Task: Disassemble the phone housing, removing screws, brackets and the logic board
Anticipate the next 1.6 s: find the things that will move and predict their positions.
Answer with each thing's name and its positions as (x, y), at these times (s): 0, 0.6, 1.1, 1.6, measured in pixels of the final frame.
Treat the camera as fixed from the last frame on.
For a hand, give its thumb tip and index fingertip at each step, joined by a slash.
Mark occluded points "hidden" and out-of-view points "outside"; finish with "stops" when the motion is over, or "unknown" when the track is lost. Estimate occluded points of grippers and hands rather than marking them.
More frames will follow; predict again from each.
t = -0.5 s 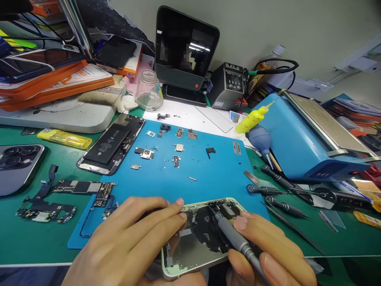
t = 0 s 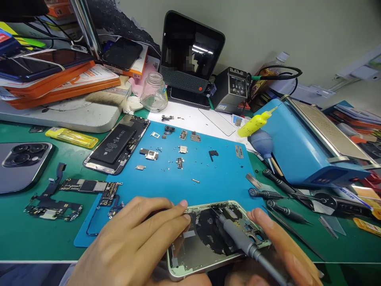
silver precision screwdriver: (255, 247) (271, 248) (290, 245) (305, 242)
left hand: (198, 273)/(190, 220) (191, 271)/(192, 217) (227, 220)/(218, 226) (209, 179)/(206, 186)

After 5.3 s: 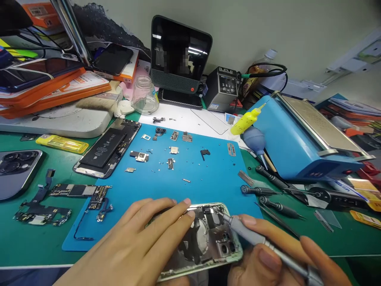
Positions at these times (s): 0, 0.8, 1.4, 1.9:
silver precision screwdriver: (265, 245) (254, 219) (283, 231) (285, 233)
left hand: (180, 259)/(192, 217) (202, 231)/(206, 222) (209, 194)/(202, 201) (201, 174)/(205, 176)
right hand: (248, 232)/(287, 232) (249, 212)/(265, 193) (282, 222)/(300, 208) (281, 224)/(300, 208)

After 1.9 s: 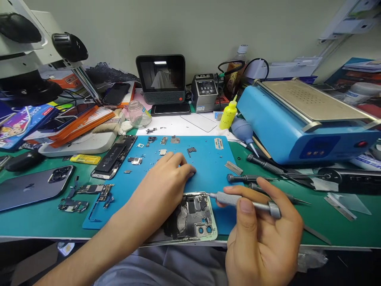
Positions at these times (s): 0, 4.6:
silver precision screwdriver: (244, 203) (234, 200)
left hand: (183, 167)/(192, 170) (171, 243)/(181, 200)
right hand: (240, 195)/(258, 180) (227, 189)/(254, 180)

